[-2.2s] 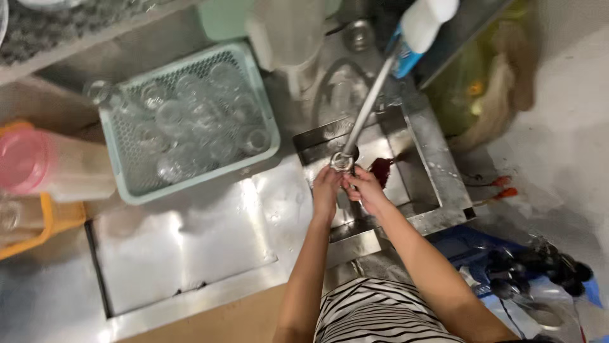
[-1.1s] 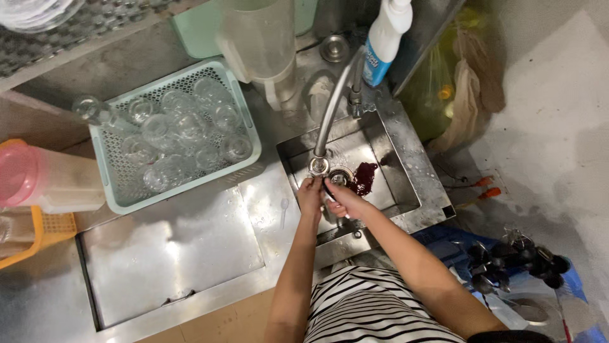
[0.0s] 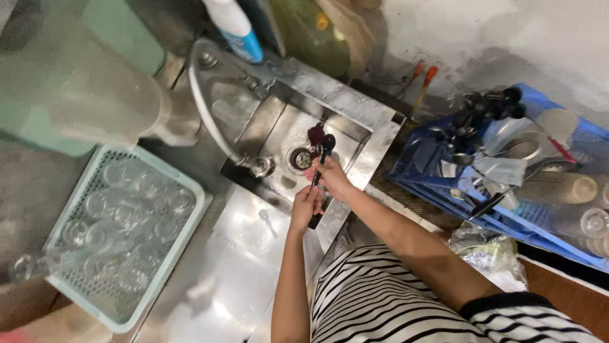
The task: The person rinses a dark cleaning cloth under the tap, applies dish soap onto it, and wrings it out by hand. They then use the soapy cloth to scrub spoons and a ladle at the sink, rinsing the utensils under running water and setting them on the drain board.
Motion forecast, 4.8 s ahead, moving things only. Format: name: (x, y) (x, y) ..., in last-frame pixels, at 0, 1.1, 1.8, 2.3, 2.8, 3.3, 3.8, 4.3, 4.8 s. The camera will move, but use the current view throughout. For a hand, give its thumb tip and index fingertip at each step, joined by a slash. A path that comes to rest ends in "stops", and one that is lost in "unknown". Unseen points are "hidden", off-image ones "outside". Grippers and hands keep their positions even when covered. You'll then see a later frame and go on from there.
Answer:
black plastic measuring spoon: (322, 162) hidden (274, 158) stops
left hand: (316, 185)/(322, 191) (278, 173)/(275, 172) (290, 182)/(286, 171) (283, 185)/(277, 174) (278, 180)/(275, 173) (276, 169)/(273, 161) (279, 168)/(276, 167) (315, 176)/(301, 164) (377, 166)/(372, 150)
right hand: (313, 159)/(311, 161) (327, 217)/(318, 209) (330, 177)/(322, 174) (311, 175)/(310, 163) (285, 164)/(282, 154) (285, 100)/(273, 79) (290, 105)/(276, 86) (324, 191)/(319, 165) (391, 193)/(388, 180)

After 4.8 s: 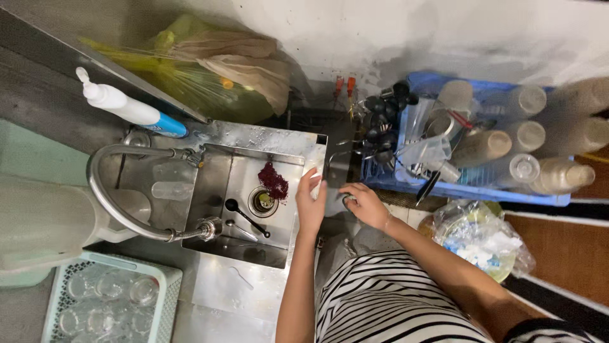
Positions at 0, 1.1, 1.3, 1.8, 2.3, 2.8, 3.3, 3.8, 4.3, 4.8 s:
dark red cleaning cloth: (273, 181) (273, 181) (273, 181) (273, 181) (269, 169) (249, 160) (216, 141) (237, 168) (229, 170) (202, 138)
long twisted metal bar spoon: (350, 176) (260, 217) (245, 242) (257, 264) (249, 261) (245, 265) stops
curved metal faucet: (105, 198) (105, 198) (105, 198) (105, 198) (105, 198) (105, 198) (105, 198) (108, 175) (95, 182) (101, 179)
left hand: (323, 182)/(314, 170) (228, 237)/(226, 226) (204, 274)/(201, 265) (241, 294)/(224, 307) (242, 281)/(224, 282) (231, 243)/(217, 238) (228, 216)/(215, 212) (234, 177)/(230, 181) (230, 183)/(223, 187) (225, 182)/(224, 182)
right hand: (347, 201)/(341, 190) (284, 217)/(273, 210) (275, 224)/(270, 222) (273, 241)/(270, 239) (274, 179)/(261, 172) (247, 153)/(230, 145) (211, 132)/(201, 122) (228, 163)/(220, 179) (224, 155)/(220, 166) (195, 135)/(184, 131)

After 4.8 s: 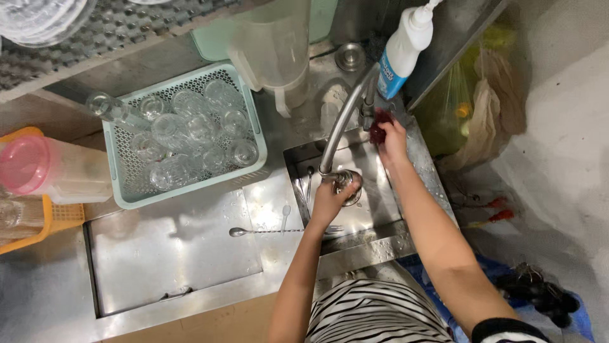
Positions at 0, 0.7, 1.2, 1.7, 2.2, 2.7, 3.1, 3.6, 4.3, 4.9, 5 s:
dark red cleaning cloth: (380, 128) (354, 180) (376, 130) (383, 148) (368, 180) (357, 187) (362, 181) (372, 183) (369, 185) (339, 195) (337, 190)
white and blue dish soap bottle: (402, 52) (402, 52) (402, 52) (402, 52) (403, 49) (413, 84) (433, 153) (493, 130) (430, 142) (406, 58) (407, 55)
left hand: (358, 184)/(354, 178) (347, 181)/(333, 174) (345, 180)/(329, 174) (350, 184)/(334, 186) (361, 171)/(369, 170) (353, 180)/(361, 176) (350, 169)/(364, 165) (363, 171)/(378, 167) (357, 171)/(373, 169) (337, 181)/(339, 178) (328, 172)/(332, 172)
right hand: (379, 120)/(377, 106) (352, 165)/(346, 167) (372, 112)/(378, 110) (385, 129)/(379, 132) (396, 79)/(423, 54) (395, 85)/(416, 69) (401, 166)/(387, 140) (423, 171)/(411, 154) (417, 147)/(431, 110) (391, 51)/(415, 25) (393, 48)/(422, 20)

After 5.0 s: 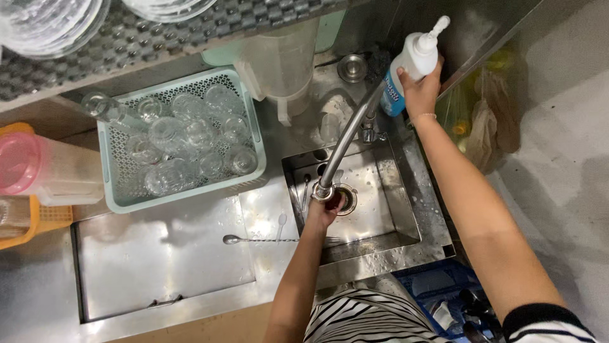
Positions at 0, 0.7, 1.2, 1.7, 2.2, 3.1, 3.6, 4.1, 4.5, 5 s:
dark red cleaning cloth: (334, 200) (343, 191) (337, 197) (365, 187) (380, 213) (382, 222) (400, 234) (396, 223) (394, 216) (391, 208)
left hand: (325, 181)/(329, 182) (323, 180)/(333, 171) (322, 180)/(330, 177) (372, 196)/(370, 185) (375, 224)/(377, 213) (365, 234)/(362, 231) (397, 244)/(400, 217) (400, 235)/(401, 201) (398, 235)/(401, 210) (322, 234)/(319, 222)
right hand: (397, 65)/(427, 39) (356, 178)/(346, 177) (353, 190)/(349, 180) (378, 196)/(365, 188) (399, 204)/(382, 188) (396, 203)/(393, 197) (412, 214)/(393, 193) (403, 214)/(373, 197) (399, 212)/(365, 197) (400, 204)/(391, 196)

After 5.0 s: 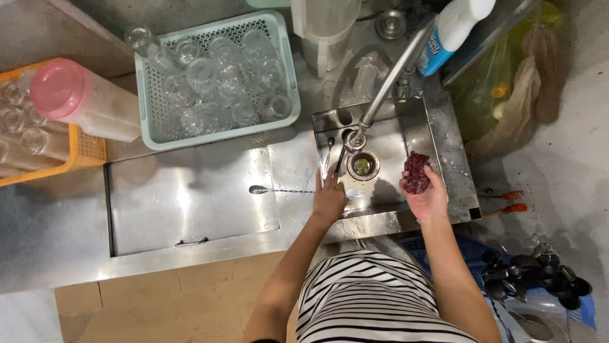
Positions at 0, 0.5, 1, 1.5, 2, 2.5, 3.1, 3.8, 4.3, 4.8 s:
dark red cleaning cloth: (416, 173) (358, 210) (409, 177) (394, 187) (397, 184) (455, 167) (407, 164) (466, 158) (425, 187) (411, 197)
long twisted metal bar spoon: (304, 191) (393, 270) (415, 201) (428, 192) (438, 177) (414, 182) (418, 153) (440, 176) (419, 188) (375, 178)
left hand: (343, 196)/(341, 184) (390, 269)/(404, 264) (354, 232)/(358, 226) (370, 213)/(364, 229) (376, 210)/(376, 223) (353, 201)/(354, 216) (369, 195)/(370, 210) (382, 203)/(380, 218) (400, 183)/(407, 172) (310, 157)/(327, 166)
right hand: (426, 169)/(417, 161) (379, 198)/(354, 205) (419, 179)/(404, 183) (400, 190)/(402, 187) (406, 181)/(413, 172) (459, 170)/(465, 160) (408, 160)/(420, 152) (453, 151)/(453, 150) (417, 190)/(422, 176) (412, 202)/(409, 185)

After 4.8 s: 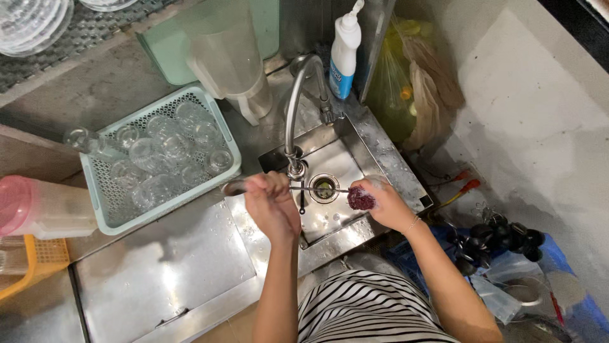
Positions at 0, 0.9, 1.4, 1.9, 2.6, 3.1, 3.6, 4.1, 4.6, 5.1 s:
dark red cleaning cloth: (361, 198) (345, 203) (366, 197) (331, 207) (406, 167) (392, 168) (404, 185) (389, 225) (385, 242) (381, 258)
long twisted metal bar spoon: (306, 189) (306, 202) (255, 208) (313, 199) (373, 179) (365, 184) (364, 201) (332, 196) stops
left hand: (246, 188)/(265, 191) (258, 207)/(276, 211) (181, 223)/(210, 228) (289, 193)/(302, 198) (341, 199)/(341, 205) (336, 211)/(338, 214) (325, 227)/(325, 232) (330, 206)/(333, 207) (361, 202)/(366, 194) (418, 238)/(430, 235)
right hand: (364, 203)/(355, 188) (344, 211)/(339, 197) (368, 204)/(357, 193) (329, 212)/(323, 197) (410, 149)/(412, 148) (386, 161)/(391, 154) (406, 169)/(408, 169) (389, 212)/(388, 209) (385, 236)/(385, 227) (386, 239)/(384, 234)

